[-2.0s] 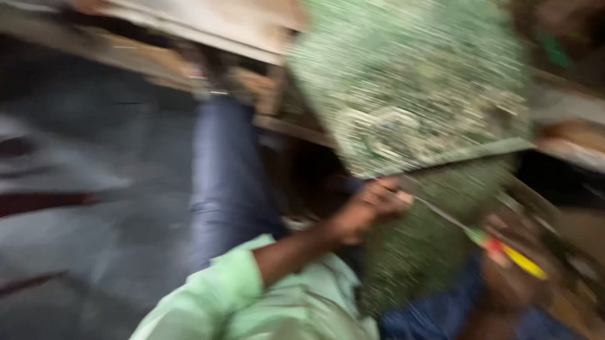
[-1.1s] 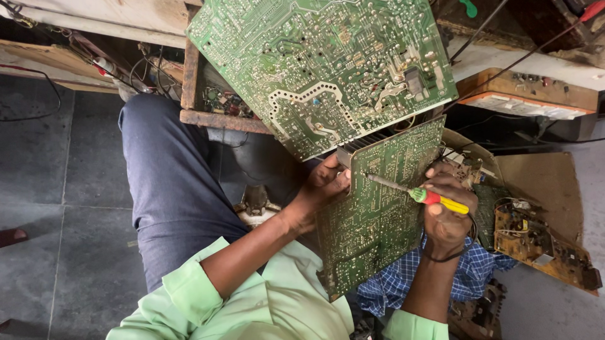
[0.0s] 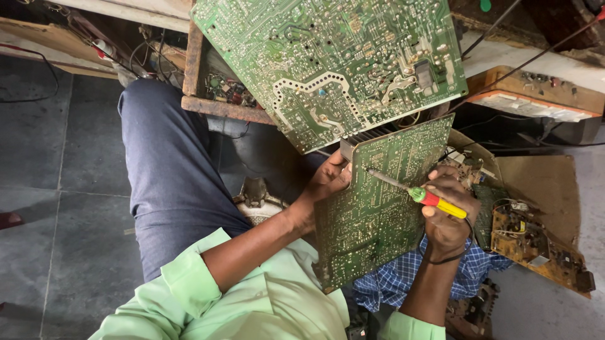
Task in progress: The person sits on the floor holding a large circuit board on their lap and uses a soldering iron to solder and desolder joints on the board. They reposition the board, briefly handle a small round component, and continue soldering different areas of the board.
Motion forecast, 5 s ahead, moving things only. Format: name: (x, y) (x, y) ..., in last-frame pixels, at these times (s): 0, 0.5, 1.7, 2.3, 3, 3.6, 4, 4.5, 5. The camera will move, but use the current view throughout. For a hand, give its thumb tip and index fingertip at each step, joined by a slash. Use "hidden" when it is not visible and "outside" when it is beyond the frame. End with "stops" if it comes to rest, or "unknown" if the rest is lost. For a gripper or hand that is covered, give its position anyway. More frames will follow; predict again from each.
soldering iron with red and yellow handle: (426, 197) (424, 197) (423, 197) (421, 200) (418, 201) stops
left hand: (350, 172)/(365, 147) (349, 171)/(366, 146) (348, 172)/(364, 152) (348, 175)/(362, 155) (346, 178)/(363, 156) (347, 181)/(362, 155) (345, 176)/(362, 157) stops
right hand: (425, 215)/(431, 191) (422, 214)/(431, 193) (427, 213)/(428, 189) (422, 217)/(427, 193) (417, 218)/(425, 196) (415, 218)/(423, 197) (415, 216)/(421, 195) stops

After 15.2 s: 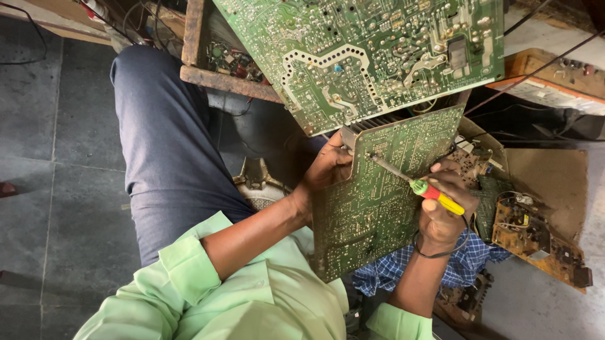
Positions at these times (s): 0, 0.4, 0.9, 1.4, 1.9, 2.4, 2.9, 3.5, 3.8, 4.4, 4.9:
soldering iron with red and yellow handle: (427, 191) (429, 192) (427, 203) (409, 217) (406, 218) (409, 218) (413, 217) (413, 215) (413, 215) (416, 213) (419, 212)
left hand: (355, 156)/(370, 134) (351, 158)/(368, 143) stops
right hand: (428, 206)/(433, 184) (431, 207)/(436, 184) (423, 221)/(430, 202) (416, 234)/(414, 209) (413, 234)/(408, 211) (416, 232)/(410, 209) (421, 230)/(415, 209) (420, 227)/(415, 209) (421, 227)/(416, 207) (424, 226)/(418, 204) (426, 225)/(420, 205)

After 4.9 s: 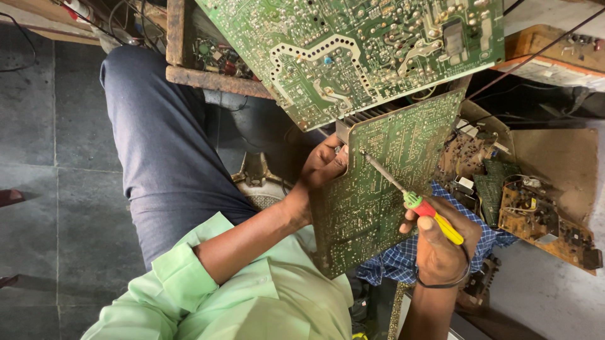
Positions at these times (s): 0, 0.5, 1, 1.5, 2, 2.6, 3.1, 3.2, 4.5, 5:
soldering iron with red and yellow handle: (420, 206) (419, 206) (419, 207) (419, 207) (419, 206) (420, 205) (419, 205) (419, 205) (424, 201) (430, 196)
right hand: (428, 220)/(421, 198) (428, 219)/(419, 198) (427, 219)/(419, 200) (427, 219)/(421, 198) (427, 221)/(420, 199) (430, 220)/(421, 198) (428, 221)/(420, 199) (428, 220)/(420, 199) (431, 220)/(431, 191) (441, 214)/(433, 189)

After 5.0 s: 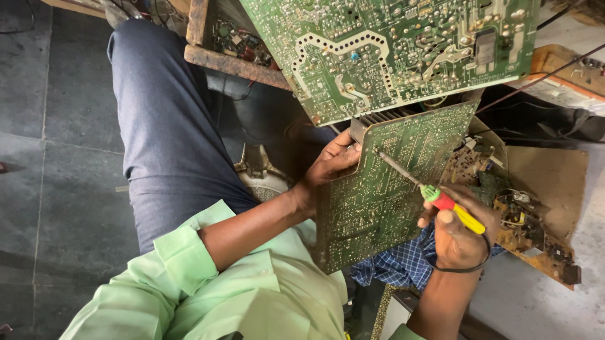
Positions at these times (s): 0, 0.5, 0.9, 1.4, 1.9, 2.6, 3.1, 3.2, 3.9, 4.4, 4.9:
soldering iron with red and yellow handle: (438, 198) (437, 197) (438, 200) (434, 200) (435, 205) (424, 207) (407, 218) (406, 218) (410, 222) (406, 225) (405, 225)
left hand: (358, 151)/(377, 134) (359, 147)/(377, 133) (356, 150)/(376, 126) (354, 148)/(373, 126) (356, 149)/(363, 143) (356, 155)/(376, 142) stops
right hand: (448, 216)/(440, 193) (446, 214)/(438, 190) (446, 216)/(440, 192) (443, 217)/(437, 194) (445, 222)/(437, 196) (438, 221)/(426, 197) (416, 236)/(407, 211) (416, 235)/(407, 210) (421, 238)/(410, 215) (413, 239)/(403, 218) (410, 239)/(405, 219)

